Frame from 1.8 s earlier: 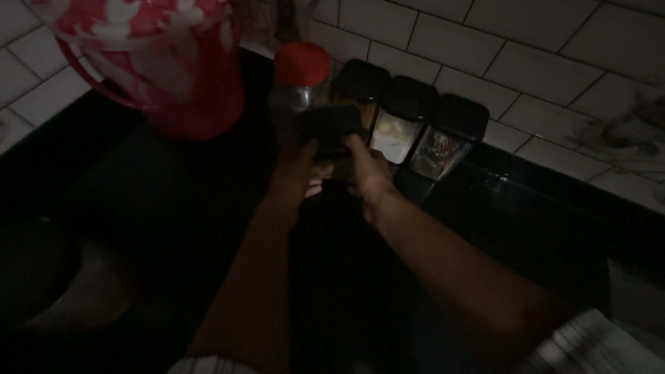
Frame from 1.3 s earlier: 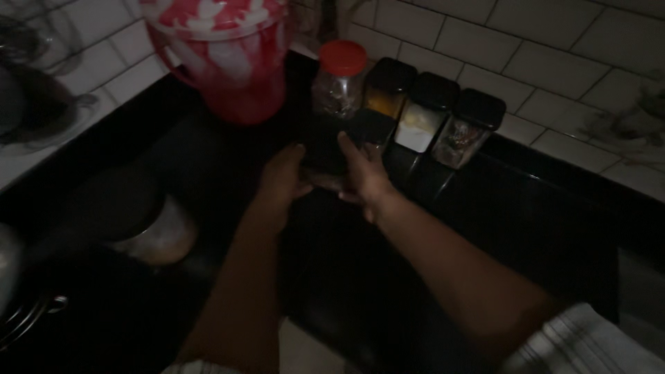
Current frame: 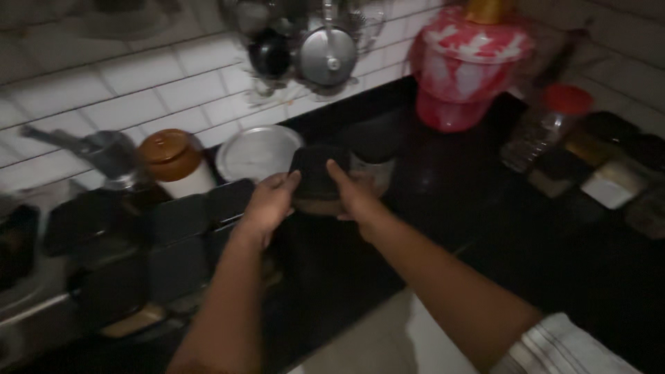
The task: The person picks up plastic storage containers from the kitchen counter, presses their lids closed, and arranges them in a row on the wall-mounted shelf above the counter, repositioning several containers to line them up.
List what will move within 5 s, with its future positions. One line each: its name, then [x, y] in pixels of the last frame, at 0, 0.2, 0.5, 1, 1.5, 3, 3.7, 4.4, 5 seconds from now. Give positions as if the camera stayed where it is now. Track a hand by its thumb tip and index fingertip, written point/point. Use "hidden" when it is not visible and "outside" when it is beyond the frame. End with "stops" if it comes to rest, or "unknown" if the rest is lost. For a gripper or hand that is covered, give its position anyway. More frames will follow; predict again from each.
short black-lidded container of pinkish-brown powder: [319, 181] [265, 187] [198, 199] [183, 210] [188, 207] [165, 204] hidden hidden hidden
left hand: [296, 173]/[303, 179] [244, 182]/[253, 192] [174, 205]/[186, 203] [164, 223]/[160, 221] [168, 215]/[162, 216] [264, 157]/[273, 186] [408, 142]/[397, 169] [501, 179]/[482, 171] [523, 186]/[505, 181]
right hand: [330, 162]/[343, 176] [277, 168]/[295, 180] [213, 190]/[217, 193] [208, 204]/[212, 199] [202, 202]/[215, 196] [307, 169]/[332, 161] [449, 162]/[470, 154] [524, 194]/[546, 199] [539, 196]/[537, 203]

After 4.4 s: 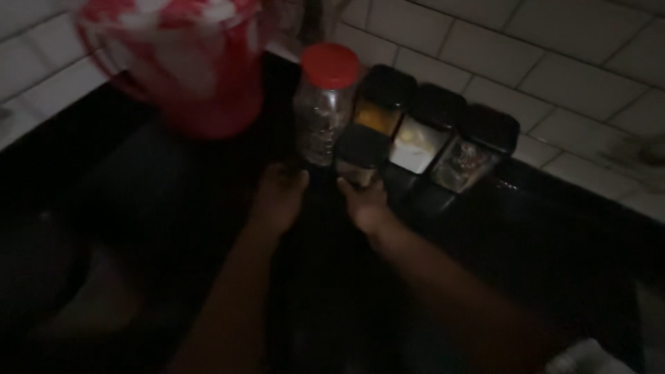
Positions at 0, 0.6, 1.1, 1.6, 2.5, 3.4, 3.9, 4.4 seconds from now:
short black-lidded container of tan spice: [361, 155] [361, 155] [362, 158] [358, 168] [335, 218] outside hidden hidden
left hand: [305, 174]/[286, 167] [344, 159]/[327, 157] [346, 167]/[334, 164] [336, 179]/[321, 179] [297, 189]/[308, 190] [84, 278]/[129, 247] unknown
right hand: [339, 179]/[369, 169] [364, 162]/[368, 166] [356, 189]/[363, 175] [369, 182]/[382, 175] [352, 186]/[345, 188] [183, 240]/[199, 245] unknown

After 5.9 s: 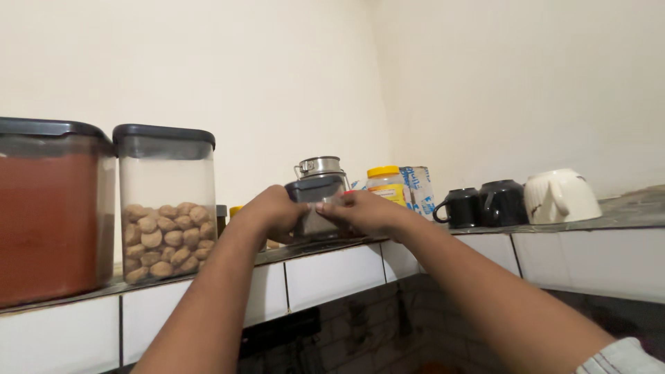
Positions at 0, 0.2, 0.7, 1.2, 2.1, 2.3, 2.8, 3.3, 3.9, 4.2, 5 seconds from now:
short black-lidded container of tan spice: [317, 208] [321, 217] [325, 225] [334, 216] outside outside outside outside outside outside outside
left hand: [311, 207]/[299, 220] [306, 221]/[301, 228] [303, 220]/[299, 231] [298, 175]/[296, 196] outside outside outside outside outside outside outside
right hand: [318, 208]/[333, 223] [323, 217]/[339, 233] [328, 233]/[339, 234] [333, 186]/[344, 217] outside/[344, 356] outside outside outside outside outside outside

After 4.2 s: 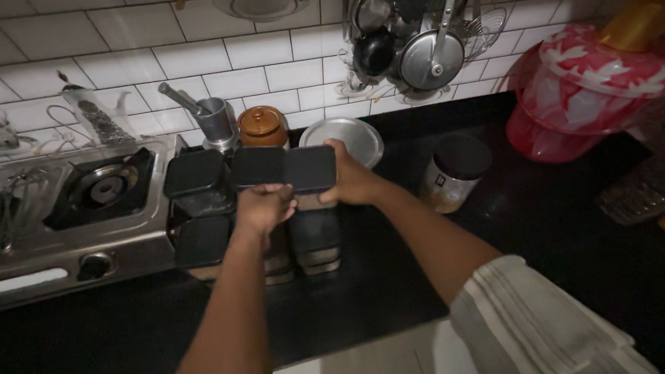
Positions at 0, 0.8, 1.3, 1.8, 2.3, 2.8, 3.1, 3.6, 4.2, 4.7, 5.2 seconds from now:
left hand: [289, 186]/[288, 190] [289, 193]/[291, 199] [303, 189]/[304, 197] [325, 182]/[322, 193] [420, 187]/[410, 197] [548, 199]/[534, 206] [659, 224]/[640, 225] outside outside outside outside
right hand: [322, 200]/[327, 140] [314, 195]/[329, 140] [318, 199]/[329, 149] [349, 198]/[364, 149] [439, 212]/[462, 172] [588, 228]/[621, 199] outside outside outside outside outside

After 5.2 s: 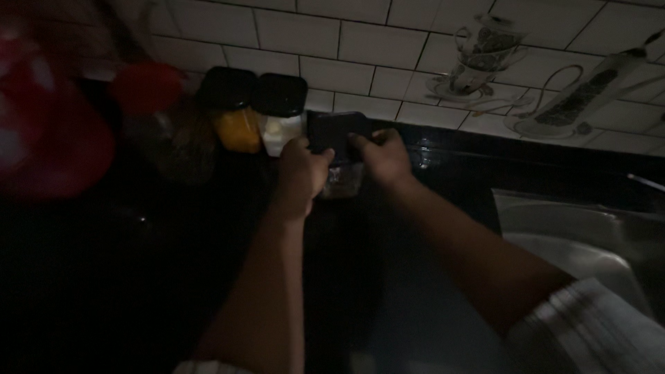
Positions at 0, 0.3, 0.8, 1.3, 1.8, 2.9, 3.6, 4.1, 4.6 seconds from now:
tall black-lidded container of printed packets: [338, 155] [330, 163] [232, 172] hidden hidden hidden hidden hidden hidden
left hand: [329, 152]/[305, 144] [319, 160]/[312, 157] [240, 163]/[197, 110] unknown
right hand: [354, 140]/[373, 140] [338, 144]/[364, 140] [259, 104]/[312, 108] unknown

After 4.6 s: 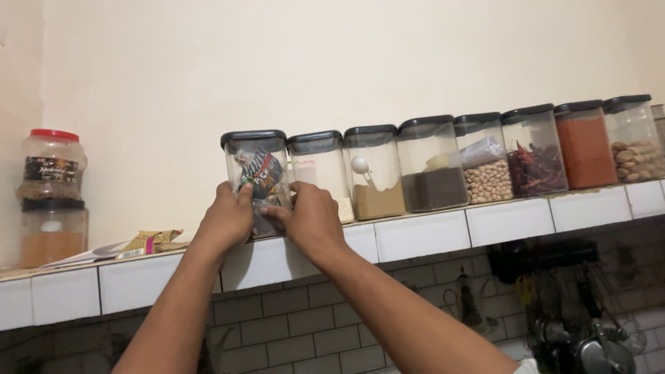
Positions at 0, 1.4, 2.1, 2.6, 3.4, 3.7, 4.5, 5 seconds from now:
tall black-lidded container of printed packets: [259, 184] [247, 196] [245, 198] [244, 200] [227, 206] hidden hidden hidden
tall black-lidded container of white powder: [320, 178] [307, 190] [306, 191] [304, 193] [281, 195] hidden hidden hidden
left hand: [247, 186]/[230, 187] [282, 232]/[214, 179] [283, 238]/[209, 184] [280, 241]/[208, 185] [355, 230]/[338, 192] [465, 237]/[458, 201] outside outside
right hand: [263, 211]/[288, 202] [281, 231]/[331, 156] [282, 238]/[330, 161] [280, 240]/[328, 166] [359, 235]/[382, 188] [466, 241]/[488, 194] outside outside

